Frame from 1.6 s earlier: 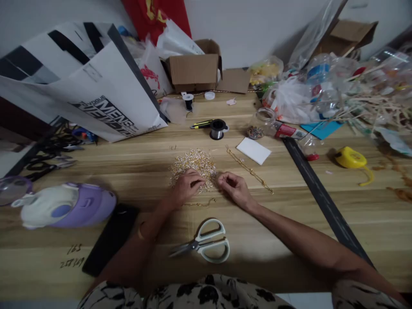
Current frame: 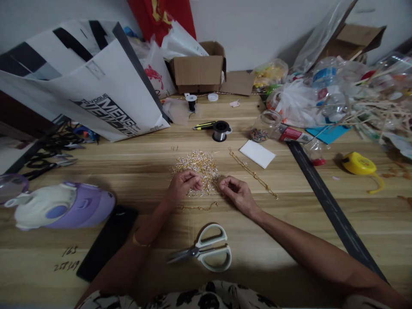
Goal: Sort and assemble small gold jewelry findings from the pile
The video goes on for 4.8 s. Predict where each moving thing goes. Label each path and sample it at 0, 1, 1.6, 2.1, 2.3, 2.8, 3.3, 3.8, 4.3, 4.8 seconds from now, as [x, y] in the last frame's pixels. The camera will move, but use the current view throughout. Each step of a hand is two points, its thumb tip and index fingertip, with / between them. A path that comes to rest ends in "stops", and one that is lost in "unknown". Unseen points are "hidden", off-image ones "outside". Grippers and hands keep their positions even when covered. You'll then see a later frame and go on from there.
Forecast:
small gold jewelry finding: [198, 178] [203, 180] [203, 177] [202, 177] [201, 177] [176, 162] hidden hidden hidden hidden
left hand: [202, 178]/[200, 182] [207, 181]/[205, 184] [205, 180]/[204, 181] [204, 179]/[203, 180] [203, 178]/[203, 180] [174, 163]/[175, 165] [148, 168]/[151, 167] [190, 176]/[192, 176] [195, 180]/[197, 182] [192, 181]/[199, 185]

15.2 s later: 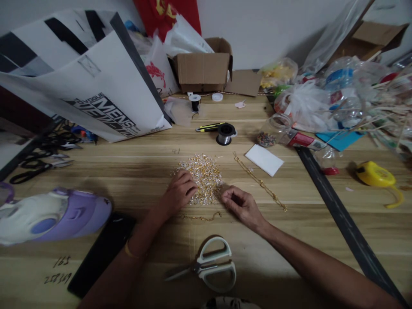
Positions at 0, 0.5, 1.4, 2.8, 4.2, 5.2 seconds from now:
left hand: [198, 188]/[197, 191] [197, 188]/[198, 191] [200, 190]/[200, 192] [194, 186]/[194, 188] [190, 181]/[193, 182] [193, 184]/[192, 187]

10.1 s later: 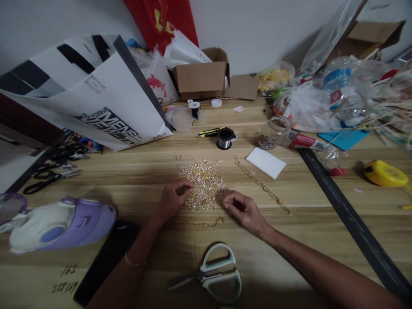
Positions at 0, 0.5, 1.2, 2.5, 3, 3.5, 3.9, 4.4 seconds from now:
left hand: [192, 189]/[193, 189] [196, 190]/[196, 193] [197, 192]/[200, 195] [197, 188]/[198, 191] [200, 189]/[199, 192] [199, 188]/[199, 191] [196, 186]/[196, 189] [194, 185]/[194, 188]

